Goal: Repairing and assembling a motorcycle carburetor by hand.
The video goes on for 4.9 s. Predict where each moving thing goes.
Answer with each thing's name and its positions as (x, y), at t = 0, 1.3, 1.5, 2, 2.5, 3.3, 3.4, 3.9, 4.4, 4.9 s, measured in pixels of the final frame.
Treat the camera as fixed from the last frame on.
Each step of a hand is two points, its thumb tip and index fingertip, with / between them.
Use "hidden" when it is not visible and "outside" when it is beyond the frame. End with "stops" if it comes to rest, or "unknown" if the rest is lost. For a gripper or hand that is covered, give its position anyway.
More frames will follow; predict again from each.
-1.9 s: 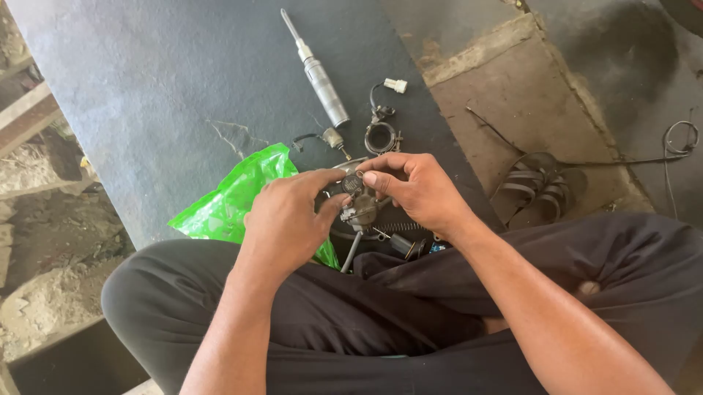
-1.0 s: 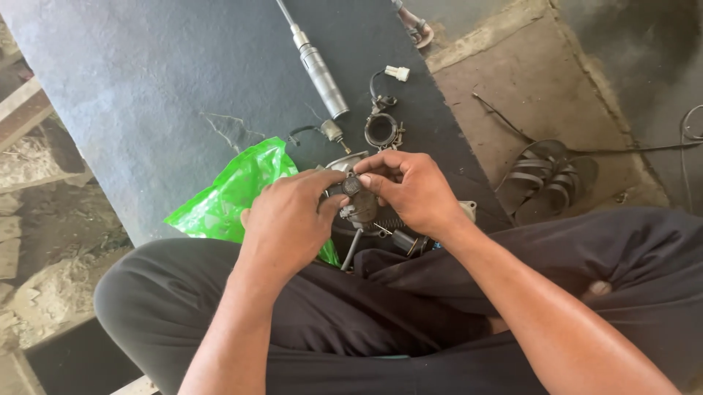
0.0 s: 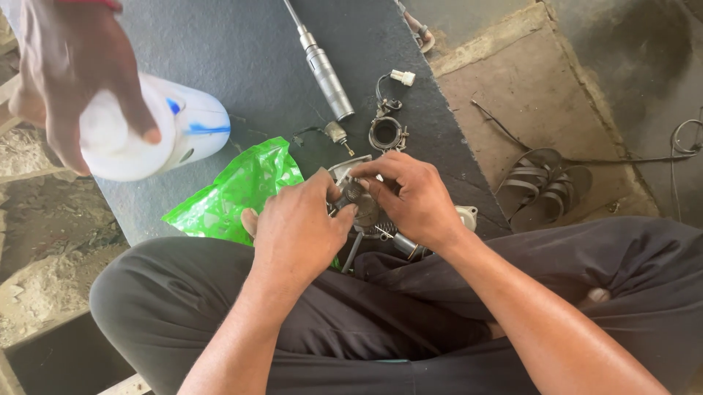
grey metal carburetor body: (358, 195) (361, 197) (361, 196) (368, 200) (362, 198) (361, 193) (360, 193) (361, 192) (368, 194) (381, 184)
left hand: (350, 214)/(330, 200) (348, 214)/(332, 190) (350, 213)/(335, 194) (353, 222)/(348, 195) (336, 199)/(329, 179) (328, 203)/(320, 189) (328, 203)/(320, 191) (327, 200)/(320, 189) (338, 202)/(332, 191) (371, 187)/(362, 170)
right hand: (365, 186)/(356, 172) (366, 208)/(358, 153) (366, 217)/(366, 164) (366, 220)/(389, 185) (368, 203)/(378, 168) (366, 201)/(380, 167) (367, 200)/(378, 169) (370, 200)/(382, 172) (373, 202)/(380, 159) (389, 184)/(383, 151)

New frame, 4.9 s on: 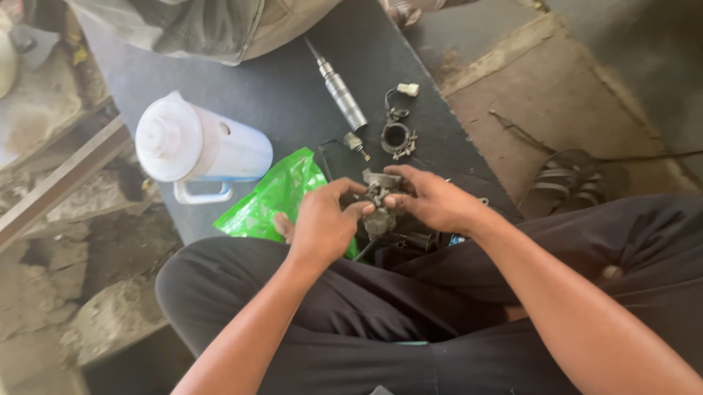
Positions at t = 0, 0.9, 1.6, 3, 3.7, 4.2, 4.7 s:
grey metal carburetor body: (380, 202) (374, 202) (355, 186) (349, 171) (347, 173) (344, 175) (351, 178)
left hand: (369, 205)/(362, 192) (368, 208)/(350, 198) (344, 185)/(362, 168) (352, 175)/(340, 153) (327, 176)/(367, 155) (333, 178)/(367, 157) (333, 174)/(374, 163)
right hand: (387, 201)/(383, 174) (380, 197)/(377, 167) (375, 185)/(364, 138) (383, 187)/(386, 173) (338, 227)/(353, 187) (338, 226)/(352, 183) (348, 226)/(353, 182)

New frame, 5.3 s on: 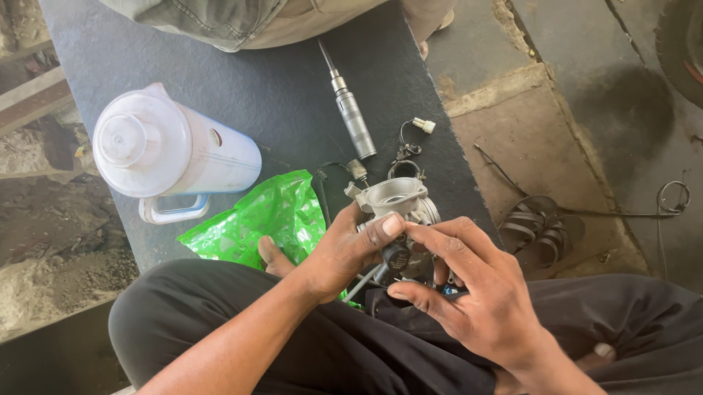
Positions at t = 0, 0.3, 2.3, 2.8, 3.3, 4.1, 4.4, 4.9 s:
grey metal carburetor body: (398, 219) (395, 218) (381, 229) (388, 242) (384, 240) (405, 254) (410, 256) (399, 231)
left hand: (390, 219)/(405, 197) (393, 223)/(402, 201) (381, 229)/(384, 208) unknown
right hand: (393, 292)/(409, 227) (391, 289)/(406, 232) (390, 275)/(398, 234) (400, 260)/(396, 247) (401, 258)/(400, 250) (421, 261)/(424, 239) (429, 261)/(422, 255) (455, 232)/(458, 215)

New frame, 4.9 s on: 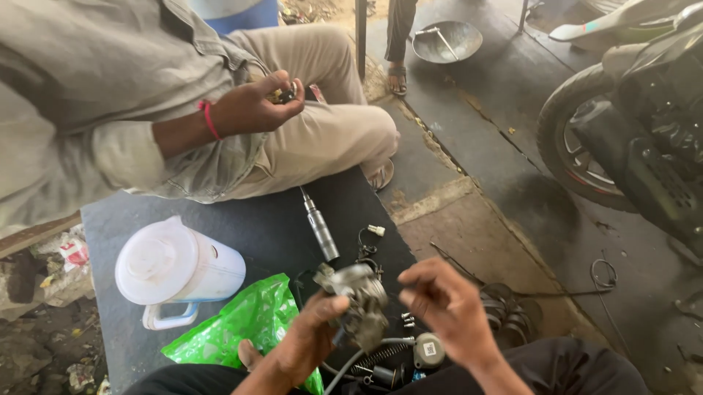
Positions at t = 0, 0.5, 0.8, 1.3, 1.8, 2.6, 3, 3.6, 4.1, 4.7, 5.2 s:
grey metal carburetor body: (356, 302) (335, 287) (320, 272) (282, 238) (310, 244) (322, 255) (324, 256) (294, 247) (308, 251) stops
left hand: (344, 301)/(366, 277) (321, 274)/(336, 257) (304, 264)/(322, 242) (254, 230)/(277, 216) (287, 232)/(312, 217) (302, 237)/(326, 234) (301, 237)/(327, 230) (256, 230)/(282, 211) (278, 234)/(302, 222) (285, 235)/(311, 227) (287, 235)/(309, 228)
right hand: (403, 298)/(404, 284) (400, 300)/(400, 290) (414, 295)/(413, 283) (469, 226)/(471, 214) (421, 280)/(418, 272) (424, 286)/(422, 287) (414, 277)/(419, 275) (381, 278)/(371, 241) (380, 278)/(372, 248) (379, 279)/(376, 262) (378, 280)/(376, 264)

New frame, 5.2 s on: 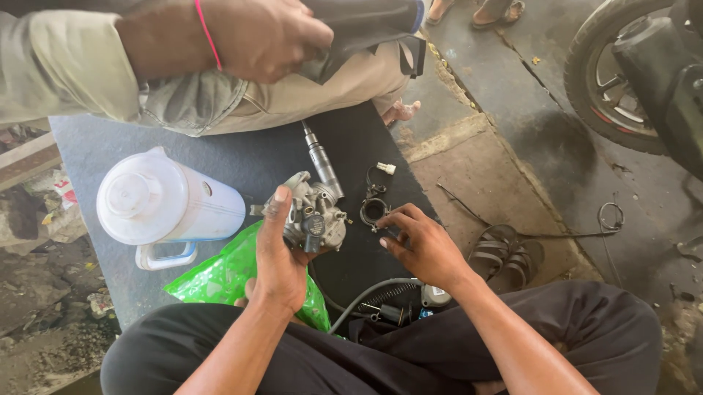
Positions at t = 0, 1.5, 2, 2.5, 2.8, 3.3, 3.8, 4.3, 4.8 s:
grey metal carburetor body: (310, 216) (320, 226) (331, 229) (333, 229) (332, 230) (337, 230) (349, 231) (370, 245) (377, 243)
left hand: (278, 196)/(306, 187) (293, 204)/(315, 195) (313, 211)/(332, 201) (314, 212)/(331, 201) (314, 210)/(334, 199) (318, 209)/(337, 196) (327, 208)/(353, 197) (359, 236)/(378, 218) (367, 244)/(381, 220)
right hand: (382, 244)/(380, 227) (383, 242)/(379, 224) (421, 205)/(420, 191) (418, 210)/(416, 196) (416, 213)/(415, 199) (413, 216)/(412, 201) (405, 218)/(401, 208) (407, 253)/(405, 234) (398, 262)/(394, 246)

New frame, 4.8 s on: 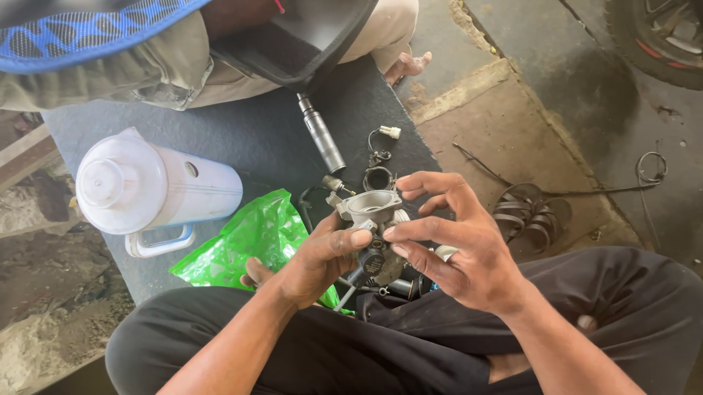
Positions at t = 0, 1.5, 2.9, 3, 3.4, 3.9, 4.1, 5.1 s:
grey metal carburetor body: (373, 230) (327, 204) (354, 213) (357, 218) (356, 211) (355, 215) (356, 219) (362, 221)
small silver screw: (429, 251) (429, 251) (429, 251) (429, 251) (403, 251) (374, 252) (373, 248) (378, 223)
left hand: (360, 233)/(381, 202) (337, 190)/(332, 169) (359, 200)/(340, 204) (361, 199)/(345, 199) (355, 186)/(342, 198) (355, 184)/(346, 209) (356, 190)/(333, 194) (368, 203)/(342, 198)
right hand: (396, 252)/(390, 235) (433, 180)/(431, 166) (435, 204)/(436, 195) (430, 202)/(433, 193) (413, 216)/(411, 207) (409, 237)/(408, 226) (403, 236)/(407, 231) (397, 225)/(407, 215)

